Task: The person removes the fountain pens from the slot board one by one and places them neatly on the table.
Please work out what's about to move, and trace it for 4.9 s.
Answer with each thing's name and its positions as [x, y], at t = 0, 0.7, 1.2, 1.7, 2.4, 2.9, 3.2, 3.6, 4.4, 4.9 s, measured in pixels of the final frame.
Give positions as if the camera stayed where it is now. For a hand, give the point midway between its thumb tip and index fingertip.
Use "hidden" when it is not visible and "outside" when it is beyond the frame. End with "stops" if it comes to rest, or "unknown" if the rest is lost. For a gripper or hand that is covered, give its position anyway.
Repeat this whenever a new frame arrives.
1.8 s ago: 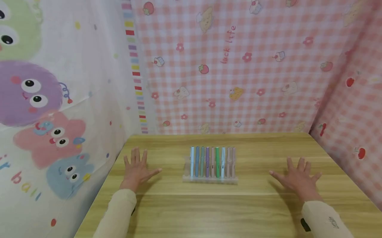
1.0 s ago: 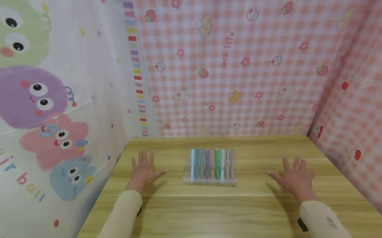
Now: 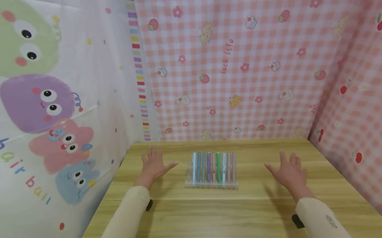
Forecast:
pale pink fountain pen: [234, 168] [234, 168] [234, 168] [234, 168] [234, 168] [234, 168] [233, 168] [233, 167] [244, 161] [248, 166]
left hand: [169, 152] [175, 153] [178, 157] [183, 169] [186, 180] stops
right hand: [269, 156] [259, 154] [259, 156] [248, 163] [237, 169] [232, 169] [232, 169] [232, 168] [242, 159] [245, 164]

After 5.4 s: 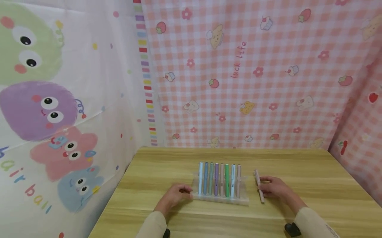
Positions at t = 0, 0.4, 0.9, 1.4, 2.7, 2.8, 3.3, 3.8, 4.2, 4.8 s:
pale pink fountain pen: [259, 186] [260, 187] [258, 188] [242, 189] stops
pale pink fountain pen: [239, 181] [239, 181] [239, 181] [239, 181] [239, 181] [239, 181] [239, 181] [238, 180] [246, 173] [265, 171]
right hand: [255, 180] [254, 181] [255, 181] [256, 181] [242, 182] [240, 181] [235, 180] [236, 180] [243, 168] [261, 166]

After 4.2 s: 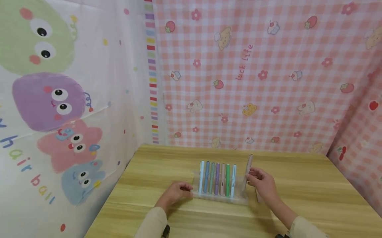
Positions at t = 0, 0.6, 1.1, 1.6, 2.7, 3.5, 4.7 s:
pale pink fountain pen: [247, 173] [265, 173] [267, 181] [265, 185] [263, 188] stops
right hand: [244, 169] [261, 168] [263, 175] [260, 180] [259, 181] [261, 181] [245, 175]

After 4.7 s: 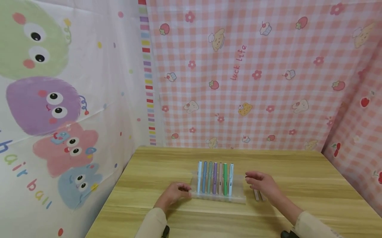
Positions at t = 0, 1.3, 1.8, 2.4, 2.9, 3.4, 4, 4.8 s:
light blue fountain pen: [231, 180] [231, 179] [233, 177] [243, 168] [261, 161] [270, 166] [270, 174] [269, 185]
right hand: [242, 173] [228, 180] [230, 176] [239, 166] [256, 159] [265, 165] [266, 173] [265, 181]

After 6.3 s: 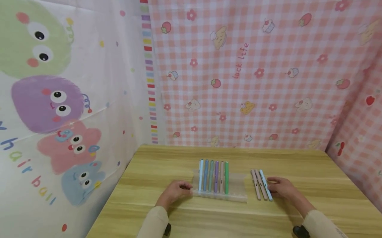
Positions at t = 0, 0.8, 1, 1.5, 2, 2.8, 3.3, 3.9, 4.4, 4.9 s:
green fountain pen: [227, 178] [227, 178] [227, 178] [227, 178] [227, 178] [227, 178] [227, 178] [228, 176] [236, 169] [252, 160]
right hand: [264, 180] [259, 170] [255, 169] [246, 169] [241, 171] [227, 177] [224, 178] [224, 175] [233, 167] [249, 158]

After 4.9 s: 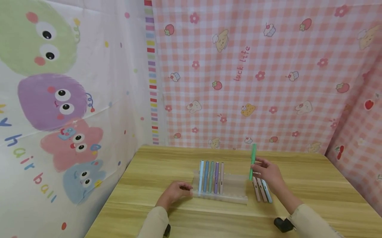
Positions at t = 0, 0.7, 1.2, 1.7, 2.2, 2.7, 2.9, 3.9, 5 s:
green fountain pen: [252, 162] [269, 168] [273, 179] [273, 185] [272, 186] stops
right hand: [249, 159] [265, 166] [269, 176] [268, 181] [267, 182] [267, 182] [267, 181] [270, 183] [265, 177]

